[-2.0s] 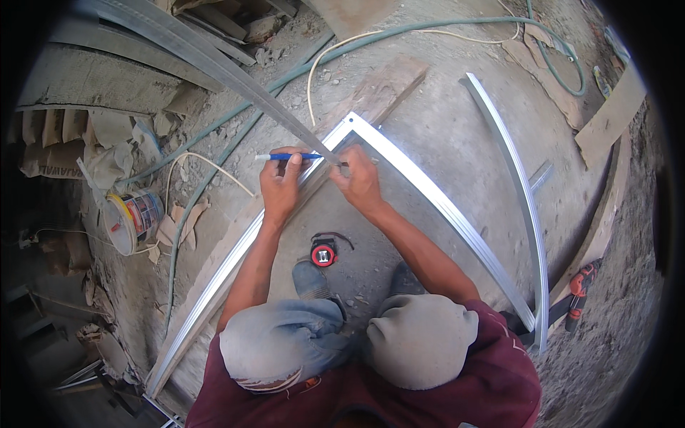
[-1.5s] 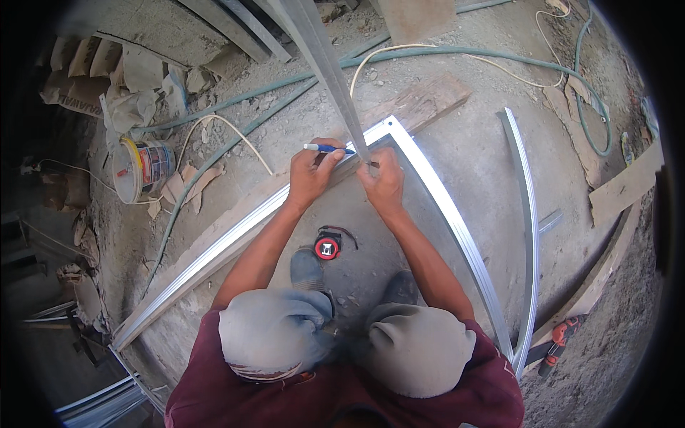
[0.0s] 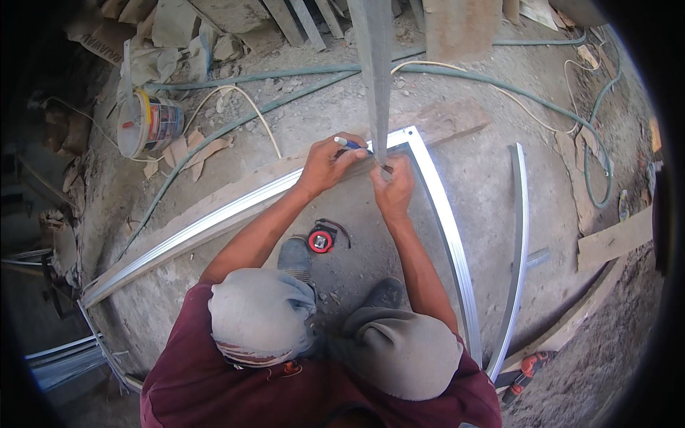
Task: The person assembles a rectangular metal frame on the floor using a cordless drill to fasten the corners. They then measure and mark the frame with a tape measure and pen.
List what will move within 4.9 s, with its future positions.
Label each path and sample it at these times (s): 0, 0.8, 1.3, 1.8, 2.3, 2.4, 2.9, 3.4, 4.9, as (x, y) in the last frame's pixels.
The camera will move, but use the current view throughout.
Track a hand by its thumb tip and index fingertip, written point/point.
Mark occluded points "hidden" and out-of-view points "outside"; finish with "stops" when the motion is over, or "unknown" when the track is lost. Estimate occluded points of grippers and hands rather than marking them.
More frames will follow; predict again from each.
blue pen with white cap: (352, 146) (327, 143) (323, 142) (321, 141) (341, 141) (346, 141) (350, 144) (348, 142) (384, 237)
narrow gray metal angle strip: (376, 70) (273, 65) (278, 70) (280, 70) (333, 58) (349, 64) (369, 70) (371, 72) (549, 255)
left hand: (360, 152)/(359, 147) (346, 149)/(343, 147) (342, 148)/(339, 145) (341, 147)/(337, 142) (354, 147)/(352, 146) (356, 148)/(355, 145) (360, 151)/(359, 145) (359, 148)/(357, 143) (388, 249)/(390, 244)
right hand: (376, 166)/(384, 162) (369, 167)/(382, 164) (367, 168)/(380, 163) (368, 167)/(381, 164) (373, 166)/(383, 162) (374, 166)/(384, 162) (375, 166)/(385, 162) (375, 166)/(385, 162) (493, 289)/(508, 274)

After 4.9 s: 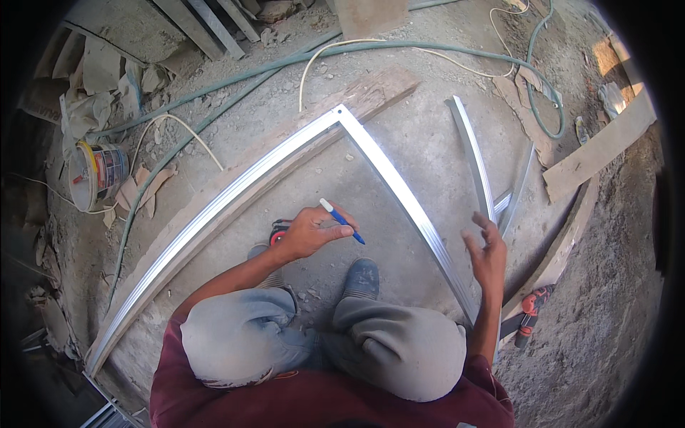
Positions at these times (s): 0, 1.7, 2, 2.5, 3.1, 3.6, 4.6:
blue pen with white cap: (341, 220) (384, 115) (376, 107) (373, 110) (372, 111) (381, 121) (368, 129)
red and black tape measure: (280, 233) (233, 238) (233, 223) (235, 221) stops
left hand: (348, 231)/(349, 226) (228, 243)/(242, 216) (228, 230)/(238, 203) (227, 227)/(238, 201) (229, 227)/(238, 200) (230, 224)/(239, 200) (231, 217)/(238, 198)
right hand: (468, 240)/(480, 222) (361, 131)/(370, 139) (353, 120)/(365, 129) (352, 122)/(364, 129) (355, 119)/(364, 125) (365, 122)/(372, 126) (364, 132)/(365, 121)

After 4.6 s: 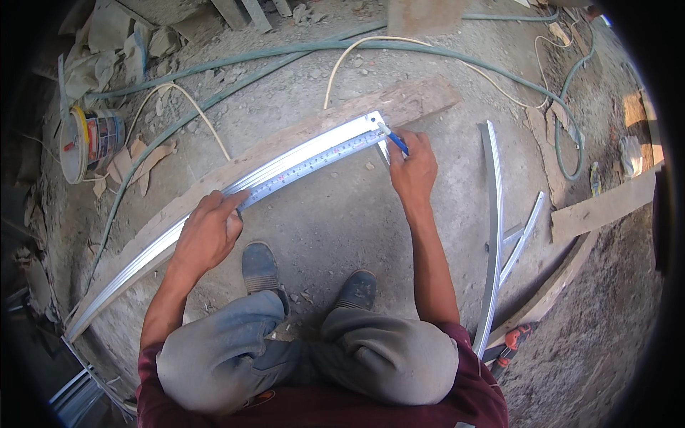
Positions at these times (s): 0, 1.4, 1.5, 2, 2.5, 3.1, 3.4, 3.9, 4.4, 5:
blue pen with white cap: (397, 141) (386, 138) (386, 137) (387, 137) (387, 137) (388, 137) (385, 136) (391, 138) (476, 206) (362, 247)
red and black tape measure: (236, 214) (236, 211) (235, 211) (236, 209) (238, 210) (239, 210) (239, 213) (239, 221) (268, 249) (324, 253)
left hand: (231, 218)/(242, 195) (234, 215)/(243, 194) (234, 215)/(242, 193) (234, 215)/(242, 193) (235, 216)/(242, 195) (235, 216)/(242, 195) (232, 214)/(241, 195) (231, 217)/(244, 193) (262, 250)/(277, 231) (320, 240)/(343, 232)
right hand: (393, 144)/(396, 132) (387, 141)/(392, 131) (388, 141)/(392, 132) (390, 142)/(393, 131) (390, 141)/(393, 131) (390, 141)/(394, 130) (388, 140)/(392, 131) (394, 138)/(398, 127) (462, 181)/(463, 167) (368, 263)/(376, 242)

